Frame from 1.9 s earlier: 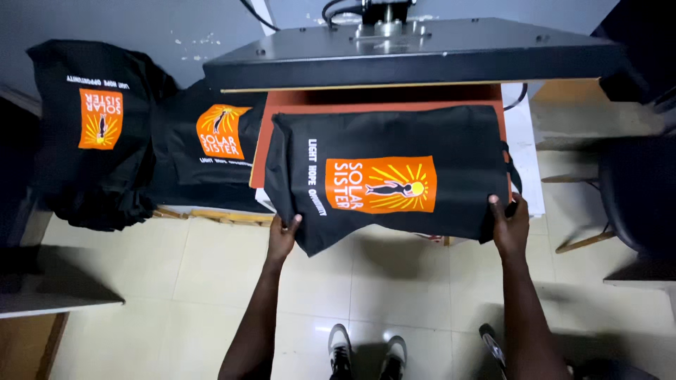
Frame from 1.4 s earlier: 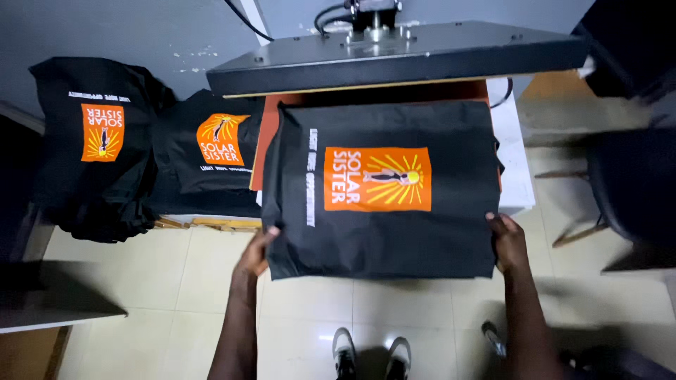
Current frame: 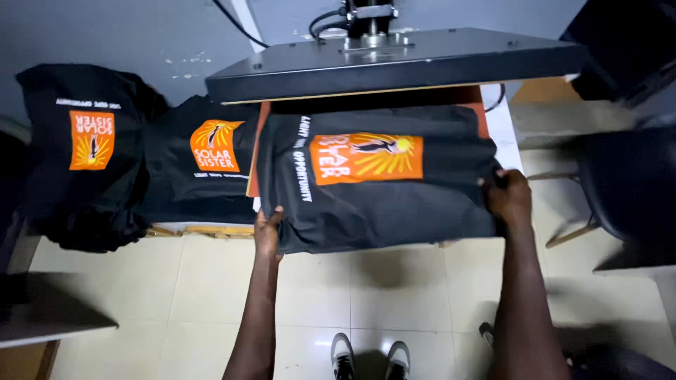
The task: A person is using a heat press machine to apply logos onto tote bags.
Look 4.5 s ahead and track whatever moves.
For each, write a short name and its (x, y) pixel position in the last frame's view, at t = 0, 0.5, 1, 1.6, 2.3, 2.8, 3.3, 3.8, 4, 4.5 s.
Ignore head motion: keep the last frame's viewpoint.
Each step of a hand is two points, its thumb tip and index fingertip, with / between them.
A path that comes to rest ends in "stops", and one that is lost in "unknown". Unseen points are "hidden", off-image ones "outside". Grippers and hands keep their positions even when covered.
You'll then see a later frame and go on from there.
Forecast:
black tote bag with orange logo: (378, 174) (382, 177) (387, 173) (386, 158) (382, 163) (385, 153) (386, 153) (383, 148) stops
left hand: (282, 204)/(277, 197) (287, 201)/(285, 194) (289, 200)/(286, 191) (286, 197)/(281, 185) (295, 198)/(281, 180) (298, 203)/(277, 179) (284, 196)/(277, 180) (316, 208)/(296, 166) (317, 207)/(291, 162) (319, 203)/(292, 166)
right hand: (483, 179)/(494, 177) (472, 187)/(495, 197) (475, 171)/(504, 154) (488, 138)/(507, 134) (477, 195)/(496, 198) (499, 176)/(506, 160) (498, 190)/(495, 172) (449, 203)/(465, 200) (432, 184)/(452, 156) (434, 191)/(457, 167)

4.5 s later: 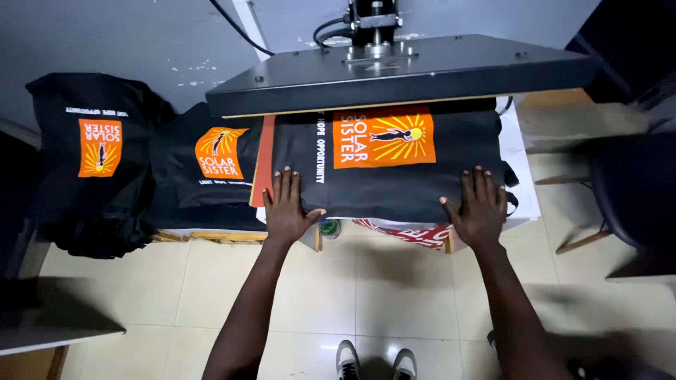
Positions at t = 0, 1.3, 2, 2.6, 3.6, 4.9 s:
black tote bag with orange logo: (389, 154) (373, 211) stops
black heat press lid with lever handle: (391, 74) (391, 74) (385, 91) (379, 133) (371, 137) (369, 131)
left hand: (325, 212)/(297, 175) (421, 115)/(410, 69) outside (373, 35)/(369, 38) (368, 187)/(365, 185) (371, 181)/(369, 165)
right hand: (442, 200)/(465, 175) (412, 108)/(405, 46) outside (386, 33)/(385, 36) (382, 163)/(382, 172) (365, 171)/(368, 166)

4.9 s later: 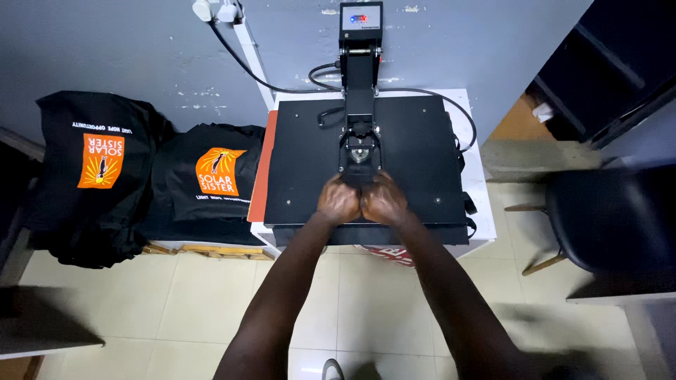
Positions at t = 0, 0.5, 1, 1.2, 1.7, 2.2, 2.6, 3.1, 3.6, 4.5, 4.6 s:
left hand: (363, 206)/(361, 192) (361, 204)/(355, 198) (363, 204)/(358, 196) (362, 202)/(357, 200) (361, 199)/(357, 197) (361, 208)/(360, 185) (359, 156)/(340, 160) (356, 134)/(347, 156) (362, 124)/(354, 146) (360, 127)/(353, 125) (367, 116)/(363, 110)
right hand: (359, 199)/(362, 194) (359, 200)/(362, 194) (361, 199)/(363, 195) (360, 199)/(361, 192) (360, 197)/(362, 192) (360, 200)/(357, 190) (359, 179)/(374, 150) (364, 133)/(373, 151) (364, 125)/(372, 152) (357, 136)/(377, 129) (348, 135)/(357, 139)

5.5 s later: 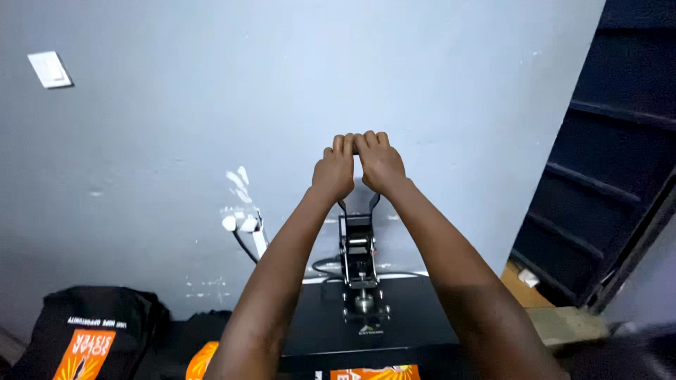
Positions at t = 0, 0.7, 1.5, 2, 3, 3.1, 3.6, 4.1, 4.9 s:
black tote bag with orange logo: (375, 374) (375, 374) (375, 374) (379, 373) outside outside outside outside outside
black heat press lid with lever handle: (368, 311) (372, 306) (369, 282) stops
left hand: (344, 172)/(350, 136) (347, 171)/(349, 122) outside outside outside outside outside outside outside
right hand: (371, 165)/(357, 142) (368, 165)/(357, 121) outside outside outside outside outside outside outside

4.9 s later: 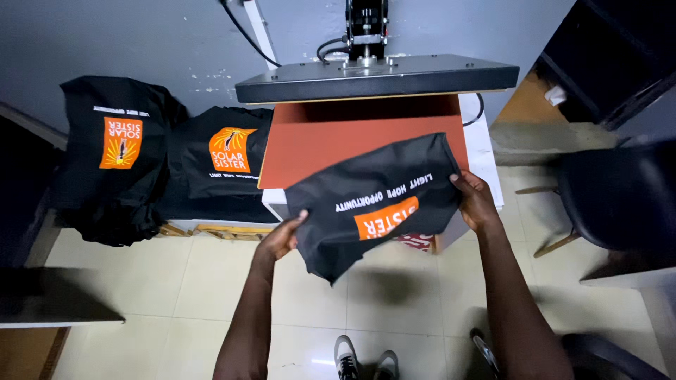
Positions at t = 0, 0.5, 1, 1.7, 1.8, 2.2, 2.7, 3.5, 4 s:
black tote bag with orange logo: (378, 211) (363, 205) (284, 213) (135, 183) (128, 175) (107, 167) (72, 153) (81, 113) (114, 129)
left hand: (305, 213)/(309, 227) (285, 212)/(282, 198) (189, 200)/(194, 211) (42, 195)/(41, 192) (27, 183)/(29, 182) (24, 161)/(26, 167) outside (49, 89)/(37, 78) (102, 104)/(99, 83)
right hand: (448, 178)/(446, 173) (442, 161)/(437, 159) (346, 156)/(341, 165) (193, 149)/(195, 146) (192, 140)/(195, 139) (145, 128)/(148, 133) (124, 123)/(128, 126) (110, 91)/(122, 88) (133, 104)/(154, 98)

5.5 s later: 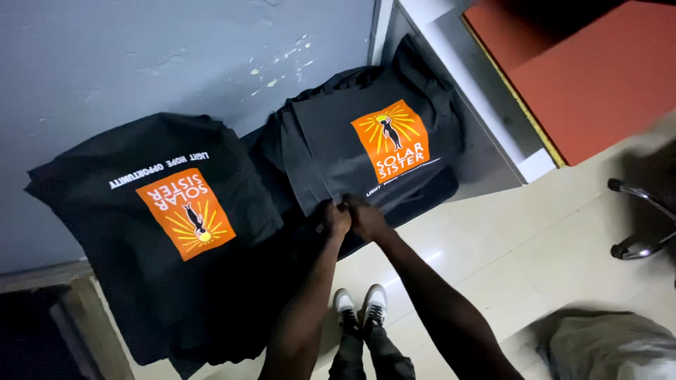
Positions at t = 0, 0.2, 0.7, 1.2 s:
black tote bag with orange logo: (378, 145) (378, 143) (352, 143) (441, 122)
left hand: (343, 205)/(340, 203) (339, 199)/(342, 211) (338, 202)/(327, 178) (464, 223)/(451, 165)
right hand: (347, 222)/(345, 201) (346, 227)/(347, 201) (381, 147)/(383, 130) (515, 173)/(502, 160)

